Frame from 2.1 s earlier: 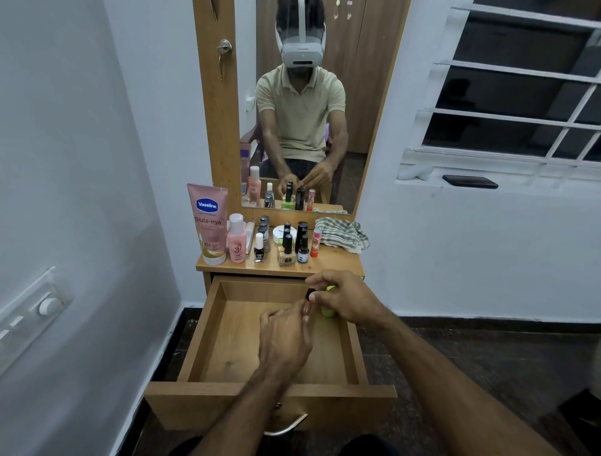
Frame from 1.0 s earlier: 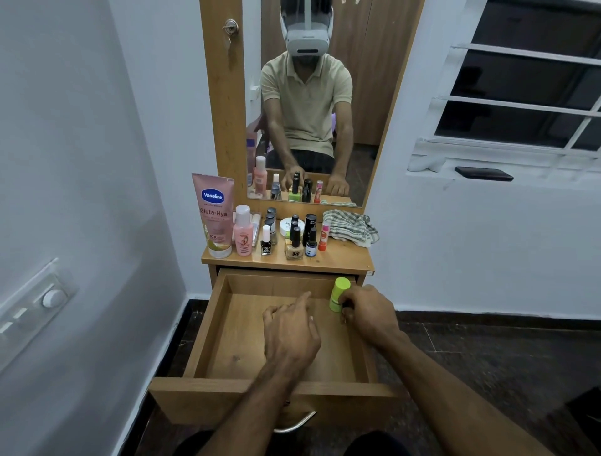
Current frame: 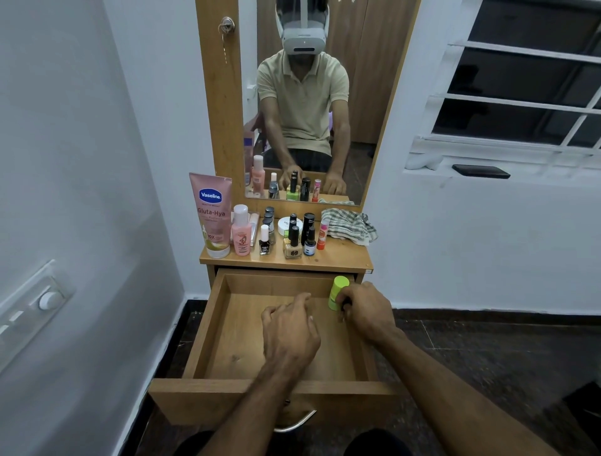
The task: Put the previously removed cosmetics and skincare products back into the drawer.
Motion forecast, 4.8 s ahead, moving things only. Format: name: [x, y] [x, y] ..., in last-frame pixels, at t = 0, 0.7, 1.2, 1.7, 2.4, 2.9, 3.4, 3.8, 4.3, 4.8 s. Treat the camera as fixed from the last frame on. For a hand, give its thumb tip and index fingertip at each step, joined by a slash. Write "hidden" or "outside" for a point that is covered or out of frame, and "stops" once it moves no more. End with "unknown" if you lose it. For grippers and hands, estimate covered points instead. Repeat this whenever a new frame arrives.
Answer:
pink and red lip balm tube: [322, 236] [322, 236] [323, 237] [322, 292] stops
small dark bottle with pale blue label: [310, 244] [310, 244] [310, 244] [310, 244] [310, 244] [310, 244] [310, 244] [310, 244] [323, 255] [342, 324]
left hand: [312, 313]/[307, 287] [313, 312]/[307, 286] [312, 312]/[307, 287] [322, 304]/[311, 283] [319, 308]/[305, 286] [314, 310]/[305, 286] stops
right hand: [347, 305]/[337, 298] [341, 287]/[334, 283] [329, 239]/[321, 222] [336, 282]/[323, 272] [329, 283]/[322, 275] [323, 286]/[320, 284] [321, 283]/[321, 284] [315, 240]/[312, 216] [329, 243]/[327, 236] [348, 315]/[340, 311]

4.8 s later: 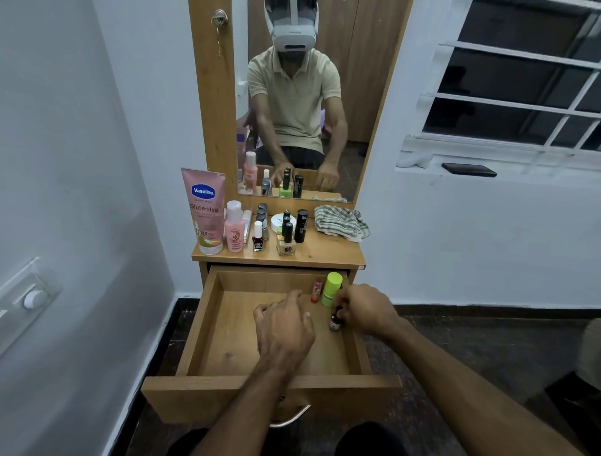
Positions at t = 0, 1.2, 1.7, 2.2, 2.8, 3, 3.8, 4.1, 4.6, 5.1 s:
beige square nail polish bottle: [286, 244] [284, 243] [298, 271] [302, 294] [302, 291] stops
yellow square nail polish bottle: [285, 235] [285, 235] [285, 235] [285, 235] [285, 235] [285, 235] [280, 241] [282, 242] [294, 295] [305, 303]
left hand: [310, 308]/[300, 285] [301, 305]/[290, 281] [293, 308]/[287, 286] [282, 318]/[274, 285] [283, 314]/[275, 284] [284, 308]/[275, 283] [282, 306]/[275, 283] [283, 305]/[276, 284] [291, 292]/[288, 285] [287, 303]/[275, 283]
right hand: [341, 311]/[334, 307] [286, 235]/[282, 207] [301, 251]/[297, 243] [307, 283]/[301, 282] [306, 279]/[301, 274] [307, 278]/[305, 270] [283, 230]/[289, 222] [285, 227]/[289, 217] [292, 272]/[294, 269] [301, 293]/[301, 291]

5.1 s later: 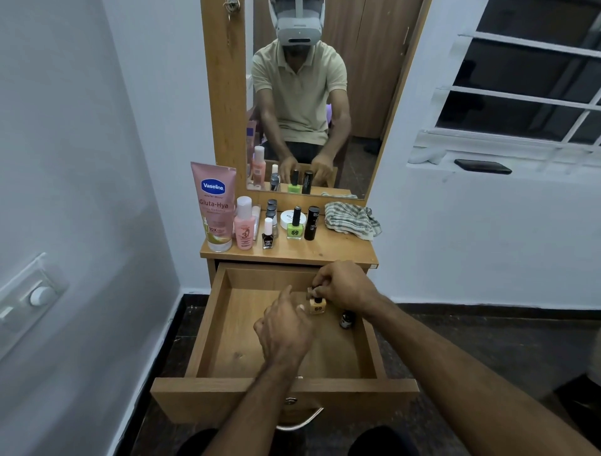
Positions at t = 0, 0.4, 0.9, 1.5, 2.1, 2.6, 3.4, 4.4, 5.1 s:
lime green nail polish bottle: [295, 228] [295, 228] [295, 228] [293, 225] [302, 280] [319, 295] [317, 304] stops
dark nail polish with white cap: [268, 234] [268, 234] [268, 234] [268, 234] [268, 234] [268, 234] [268, 234] [271, 238] [311, 289]
left hand: [299, 303]/[286, 282] [299, 302]/[288, 281] [300, 302]/[289, 282] [298, 300]/[288, 281] [303, 294]/[278, 274] [307, 303]/[286, 278] [302, 302]/[285, 278] [298, 304]/[282, 276] [306, 299]/[305, 287]
right hand: [313, 292]/[313, 290] [314, 284]/[315, 282] [308, 280]/[316, 271] [297, 213]/[296, 202] [304, 256]/[298, 255] [314, 280]/[313, 277] [316, 294]/[316, 289] [273, 231]/[272, 222] [311, 275]/[310, 274]

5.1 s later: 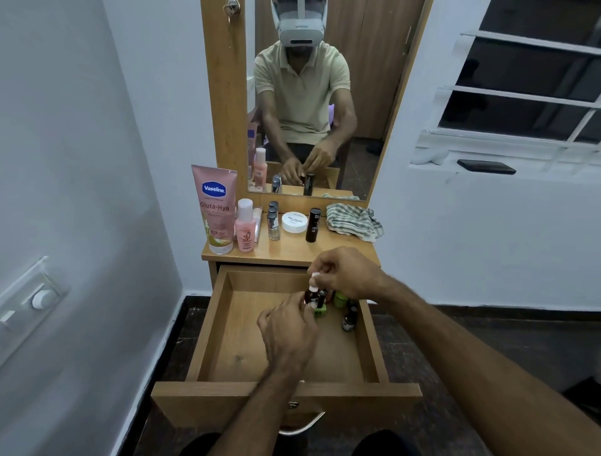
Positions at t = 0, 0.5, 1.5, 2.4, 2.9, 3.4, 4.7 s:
dark nail polish with white cap: [312, 291] [340, 295] [332, 302] stops
black lipstick tube: [313, 225] [313, 225] [313, 225] [310, 225] [308, 234] [329, 293] [336, 318]
left hand: [306, 302]/[306, 290] [307, 304]/[305, 288] [307, 305]/[299, 287] [304, 304]/[295, 285] [304, 302]/[298, 285] [328, 309]/[324, 291] [308, 308]/[293, 281]
right hand: [311, 278]/[311, 276] [337, 285]/[337, 283] [333, 291]/[335, 293] [302, 245]/[314, 203] [306, 248]/[311, 216] [327, 299]/[332, 270] [330, 316]/[338, 294]

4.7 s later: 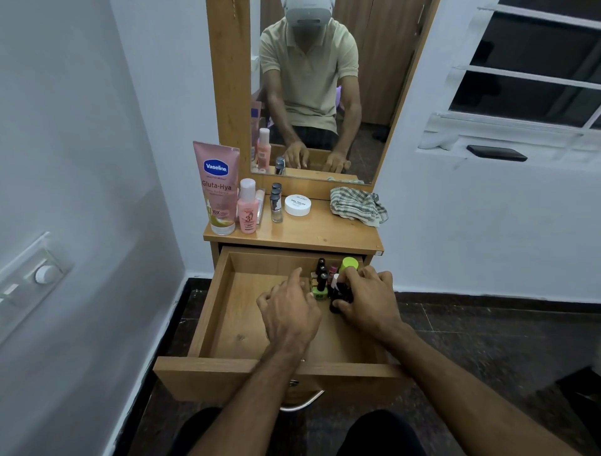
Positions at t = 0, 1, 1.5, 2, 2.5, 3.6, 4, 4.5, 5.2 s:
small silvery nail polish with dark cap: [276, 210] [276, 210] [275, 209] [291, 245] [297, 264] [304, 275] [301, 270] stops
small tan nail polish with dark cap: [276, 194] [276, 194] [276, 194] [276, 194] [276, 194] [276, 194] [276, 194] [272, 199] [291, 252]
left hand: [311, 290]/[296, 263] [300, 274]/[286, 248] [275, 270]/[263, 246] [296, 266]/[285, 248] [295, 271]/[296, 265] [283, 275]/[275, 253] stops
right hand: [332, 299]/[341, 277] [305, 245]/[310, 232] [273, 221]/[273, 198] [288, 241]/[290, 230] [299, 258]/[296, 247] [301, 271]/[304, 267] [298, 258]/[303, 258] [277, 208]/[272, 181] [295, 247]/[293, 242]

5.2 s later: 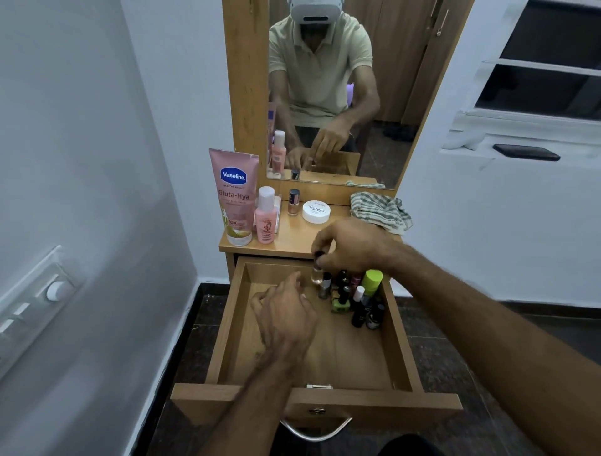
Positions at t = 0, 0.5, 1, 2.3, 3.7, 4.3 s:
small tan nail polish with dark cap: [317, 270] [326, 297] stops
small brown nail polish with dark cap: [294, 202] [294, 202] [294, 202] [298, 209] [331, 306] [327, 307]
right hand: [317, 260]/[314, 254] [325, 288]/[318, 275] [326, 289]/[326, 272] [296, 203]/[298, 196] [331, 301]/[323, 290] [329, 301]/[330, 301]

